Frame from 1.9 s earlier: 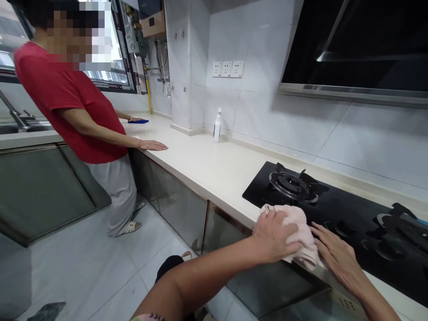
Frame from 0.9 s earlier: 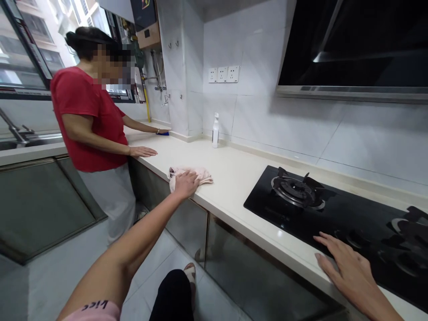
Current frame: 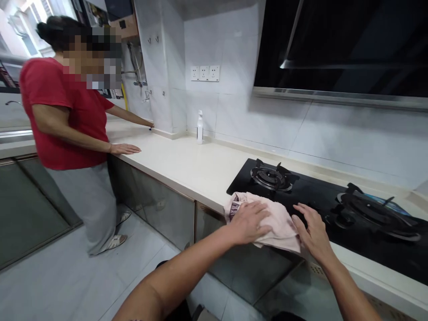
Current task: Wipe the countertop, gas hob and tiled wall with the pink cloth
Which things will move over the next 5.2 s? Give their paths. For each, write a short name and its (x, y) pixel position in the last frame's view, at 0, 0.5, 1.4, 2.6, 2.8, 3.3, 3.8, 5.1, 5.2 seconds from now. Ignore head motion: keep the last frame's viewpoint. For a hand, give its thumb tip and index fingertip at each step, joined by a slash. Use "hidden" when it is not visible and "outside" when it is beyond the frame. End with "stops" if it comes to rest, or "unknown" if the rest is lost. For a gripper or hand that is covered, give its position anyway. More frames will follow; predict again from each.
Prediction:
pink cloth: (267, 220) (243, 210) outside (372, 237) (356, 220) (308, 194) (293, 195) (361, 247) (374, 243)
left hand: (272, 230)/(272, 216) (216, 179)/(215, 177) (218, 183)/(211, 178) stops
right hand: (294, 218)/(291, 208) (230, 216)/(232, 199) outside (368, 223)/(377, 227) (346, 209)/(349, 209) (303, 192)/(305, 187) (288, 196)/(284, 192) (364, 246)/(362, 243) (370, 234)/(372, 234)

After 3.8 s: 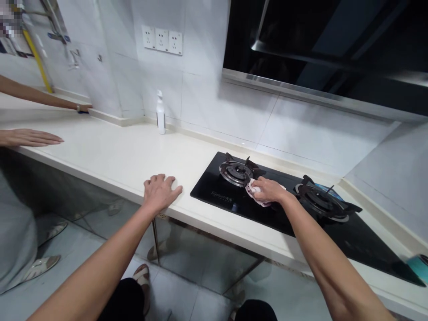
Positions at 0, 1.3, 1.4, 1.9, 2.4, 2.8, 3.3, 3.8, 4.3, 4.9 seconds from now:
pink cloth: (259, 192) (314, 238) (322, 231) (303, 206) (286, 197) (274, 191) (246, 201) (317, 236) (285, 235) (212, 185)
right hand: (255, 194)/(252, 189) (317, 237)/(315, 232) (320, 223)/(321, 222) (292, 197)/(296, 203) unknown

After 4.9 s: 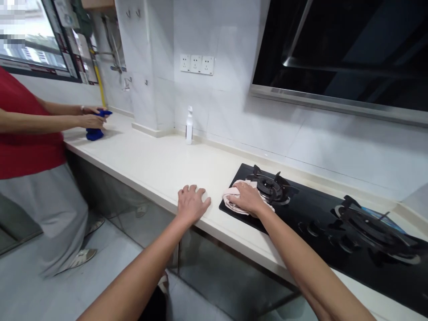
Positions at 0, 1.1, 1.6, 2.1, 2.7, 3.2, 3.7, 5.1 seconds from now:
pink cloth: (239, 197) (356, 295) (221, 225) (339, 288) outside (224, 234) (223, 235) (192, 214)
left hand: (208, 197)/(204, 192) (206, 196)/(204, 192) (210, 190)/(206, 189) (207, 194)/(204, 189) (212, 196)/(206, 191) (208, 190)/(207, 185) (229, 240)/(229, 219) (206, 210)/(202, 201)
right hand: (229, 196)/(232, 188) (344, 294)/(352, 275) (206, 238)/(211, 216) (327, 296)/(330, 270) outside (207, 235)/(210, 216) (261, 230)/(256, 221) (266, 244)/(263, 230)

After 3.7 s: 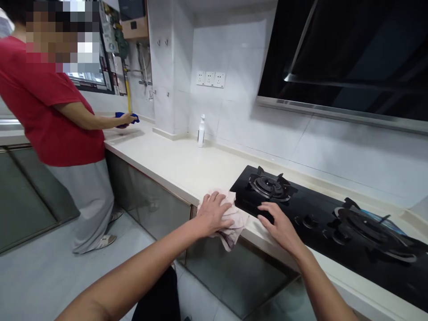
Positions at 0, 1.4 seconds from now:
pink cloth: (227, 219) (202, 202)
left hand: (232, 223)/(233, 207) (214, 199)/(210, 193)
right hand: (259, 216)/(256, 210) (264, 230)/(263, 221)

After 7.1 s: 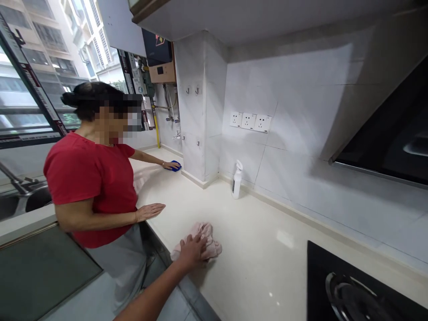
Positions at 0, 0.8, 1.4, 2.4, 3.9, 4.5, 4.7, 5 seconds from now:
pink cloth: (201, 243) (195, 226) stops
white spray bottle: (237, 181) (237, 181) (236, 183) (260, 257) (279, 276) (248, 248) (245, 245) (252, 244)
left hand: (206, 255)/(208, 239) (190, 222)/(192, 216) (189, 225)/(192, 218) (191, 220)/(192, 215) stops

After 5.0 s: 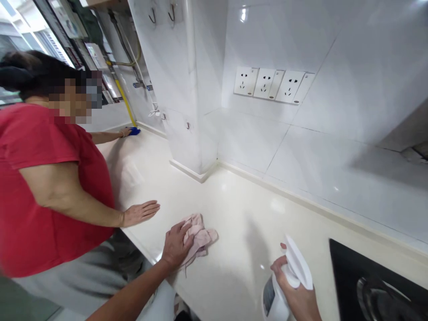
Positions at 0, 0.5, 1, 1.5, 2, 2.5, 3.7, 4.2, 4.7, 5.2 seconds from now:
pink cloth: (198, 239) (199, 239) (198, 241) (197, 242) (207, 244) (255, 270) (282, 304) (270, 288) stops
white spray bottle: (284, 284) (269, 256) (199, 192) (194, 182) stops
left hand: (191, 235)/(192, 226) (191, 238)/(192, 228) (190, 242)/(192, 230) (190, 241)/(192, 229) (202, 239)/(206, 231) (256, 296)/(257, 263) (257, 311)/(256, 297) (233, 235)/(236, 228) (206, 231)/(207, 224) (205, 233)/(207, 225)
right hand: (275, 262)/(276, 264) (252, 245)/(259, 236) (194, 186)/(202, 177) (191, 211)/(197, 201) (202, 258)/(206, 237) (255, 287)/(258, 270) (330, 298)/(319, 308) (323, 317)/(322, 310) (301, 266)/(311, 264) (282, 275)/(294, 270)

